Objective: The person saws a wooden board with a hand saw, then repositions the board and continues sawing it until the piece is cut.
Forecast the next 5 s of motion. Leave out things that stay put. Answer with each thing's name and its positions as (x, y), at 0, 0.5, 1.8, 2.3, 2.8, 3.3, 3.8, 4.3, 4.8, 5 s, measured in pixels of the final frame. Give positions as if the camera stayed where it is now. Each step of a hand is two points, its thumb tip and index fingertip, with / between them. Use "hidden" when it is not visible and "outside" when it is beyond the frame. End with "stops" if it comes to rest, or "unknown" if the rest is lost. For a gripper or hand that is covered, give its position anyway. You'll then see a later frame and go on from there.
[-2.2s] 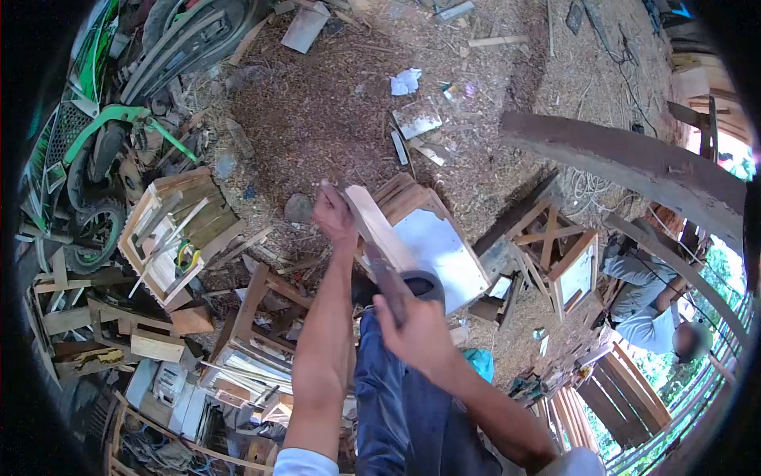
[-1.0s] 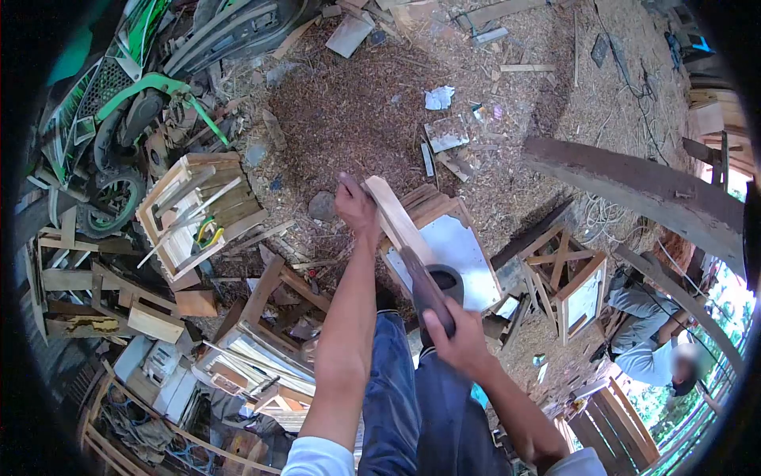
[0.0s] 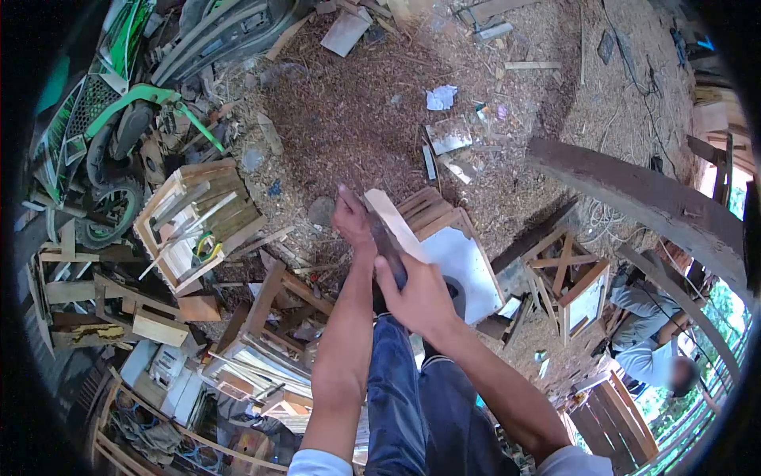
hand saw with dark wooden handle: (376, 228) (379, 233) (386, 237) (396, 255) (401, 253) (394, 243) (394, 253) (384, 227) (403, 266) (376, 231)
left hand: (342, 183)/(356, 200) (345, 181)/(357, 197) (347, 187)/(357, 201) (347, 181)/(360, 197) (348, 184)/(364, 198) (348, 184)/(359, 198) (349, 179)/(360, 201) (353, 195)/(362, 205) (357, 191)/(366, 204) (357, 188)/(368, 201)
right hand: (384, 263)/(394, 271) (387, 288)/(403, 287) (390, 291)/(402, 295) (415, 321)/(419, 299) (412, 305)/(417, 298) (406, 296)/(413, 299) (402, 313)/(415, 320) (403, 280)/(415, 287) (427, 329)/(437, 334) (394, 285)/(403, 287)

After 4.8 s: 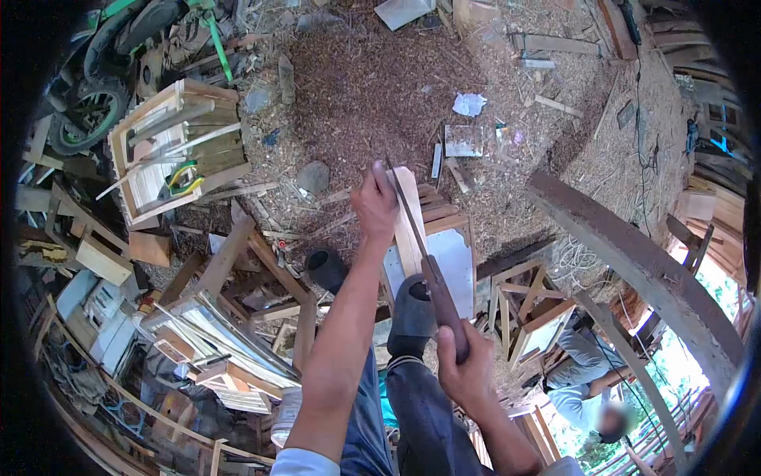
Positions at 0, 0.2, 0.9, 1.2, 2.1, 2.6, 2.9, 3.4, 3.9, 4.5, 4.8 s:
hand saw with dark wooden handle: (426, 257) (406, 212) (419, 249) (433, 273) (432, 267) (437, 258) (392, 186) (425, 264) (393, 191) (413, 216) (427, 223)
pale wooden board: (408, 221) (408, 219) (405, 222) (409, 224) (411, 222) (408, 220) (403, 208) (404, 218) (406, 215) (418, 214) (419, 209)
right hand: (440, 329)/(445, 336) (414, 275)/(417, 279) (432, 327)/(433, 322) (450, 338)/(446, 337) (444, 335)/(456, 330) (451, 337)/(468, 339) (409, 238)/(421, 247) (447, 330)/(459, 331) (418, 250)/(428, 256) (422, 269)/(429, 280) (439, 291)/(441, 296)

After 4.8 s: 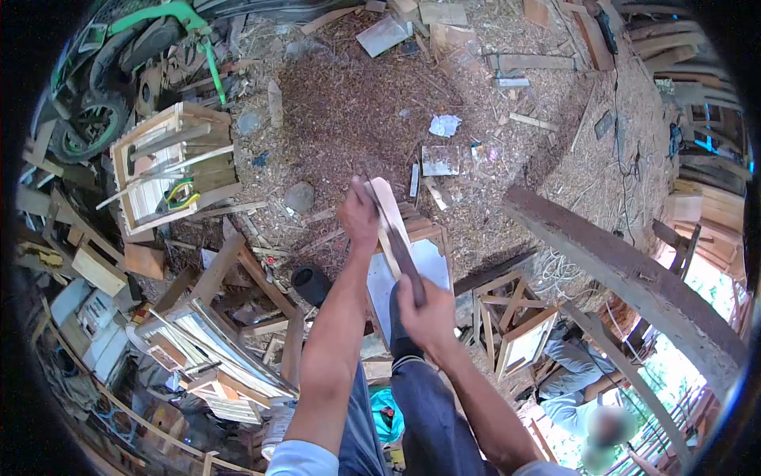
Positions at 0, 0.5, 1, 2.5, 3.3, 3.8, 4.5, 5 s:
hand saw with dark wooden handle: (394, 233) (411, 256) (400, 221) (413, 224) (437, 284) (406, 215) (414, 217) (434, 273)
pale wooden board: (392, 224) (396, 226) (398, 222) (406, 227) (406, 228) (403, 216) (408, 218) (406, 222)
left hand: (359, 182)/(366, 199) (362, 175)/(366, 192) (363, 179)/(369, 201) (372, 172)/(376, 198) (379, 171)/(377, 187) (372, 170)/(372, 191) stops
right hand: (405, 293)/(409, 299) (419, 301)/(418, 305) (405, 262)/(407, 268) (417, 269)/(417, 278) (448, 343)/(449, 336) (411, 251)/(413, 264) (422, 262)/(424, 276) (455, 333)/(459, 348)

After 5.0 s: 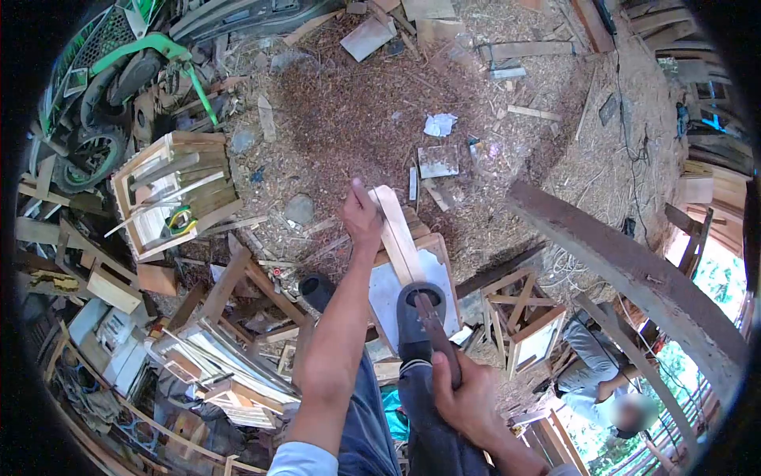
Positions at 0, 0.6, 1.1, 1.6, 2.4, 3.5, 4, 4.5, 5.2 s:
hand saw with dark wooden handle: (419, 293) (383, 221) (403, 226) (429, 288) (405, 230) (407, 229) (436, 296) (412, 230) (410, 232)
pale wooden board: (397, 234) (390, 224) (410, 225) (406, 229) (412, 225) (408, 224) (416, 234) (413, 225) (417, 230)
left hand: (359, 179)/(367, 204) (353, 179)/(364, 197) (360, 172)/(370, 190) (364, 172)/(372, 196) (364, 169)/(370, 189) (361, 166)/(366, 179) (365, 167)/(371, 187) (363, 172)/(374, 190) (369, 165)/(375, 186)
right hand: (439, 353)/(446, 366) (389, 262)/(396, 276) (410, 269)/(413, 284) (445, 347)/(451, 356) (410, 277)/(414, 288) (418, 281)/(419, 286) (450, 361)/(451, 363) (421, 274)/(421, 286) (416, 278)/(420, 288)

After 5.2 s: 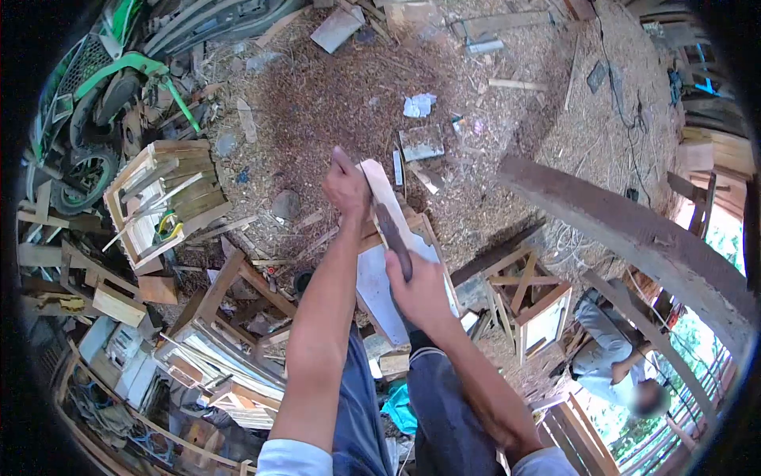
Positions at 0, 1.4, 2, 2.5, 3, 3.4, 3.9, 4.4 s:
hand saw with dark wooden handle: (380, 208) (401, 167) (459, 221) (451, 285) (448, 288) (443, 285) (461, 296) (425, 249)
pale wooden board: (388, 206) (384, 194) (396, 208) (404, 206) (403, 209) (399, 209) (394, 210) (389, 210)
left hand: (338, 148)/(350, 169) (304, 190)/(321, 190) (376, 162)/(372, 167) (380, 161)/(369, 166) (382, 161)/(367, 165) (374, 159)/(373, 162) (370, 162)/(369, 164) (356, 163)/(363, 173)
right hand: (389, 256)/(398, 268) (394, 195)/(401, 197) (473, 297)/(475, 305) (467, 353)/(470, 355) (467, 352)/(470, 357) (463, 352)/(467, 360) (473, 371)/(479, 379) (441, 319)/(446, 327)

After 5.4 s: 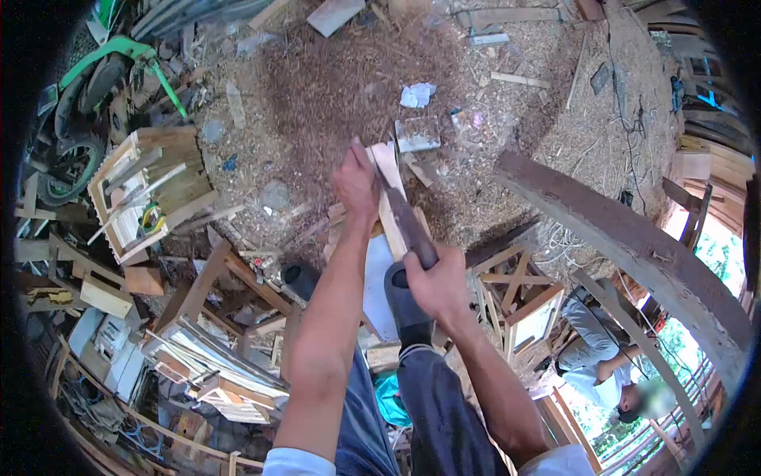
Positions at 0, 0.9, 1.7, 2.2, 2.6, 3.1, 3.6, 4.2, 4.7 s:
hand saw with dark wooden handle: (394, 194) (396, 218) (420, 256) (394, 194) (427, 268) (403, 201) (414, 219) (368, 238) (402, 267)
pale wooden board: (394, 200) (400, 200) (396, 197) (398, 188) (403, 199) (401, 189) (405, 207) (366, 221) (375, 207)
left hand: (359, 140)/(365, 156) (356, 132)/(364, 157) (356, 126)/(367, 155) (352, 128)/(363, 153) (353, 127)/(362, 156) (356, 129)/(361, 152) (371, 135)/(369, 146) (324, 152)/(339, 171) (330, 142)/(342, 166)
right hand: (409, 265)/(418, 274) (398, 284)/(403, 291) (433, 345)/(443, 352) (401, 258)/(405, 263) (443, 351)/(448, 352) (417, 274)/(422, 282) (423, 287)/(425, 291) (378, 305)/(386, 310) (423, 346)/(430, 346)

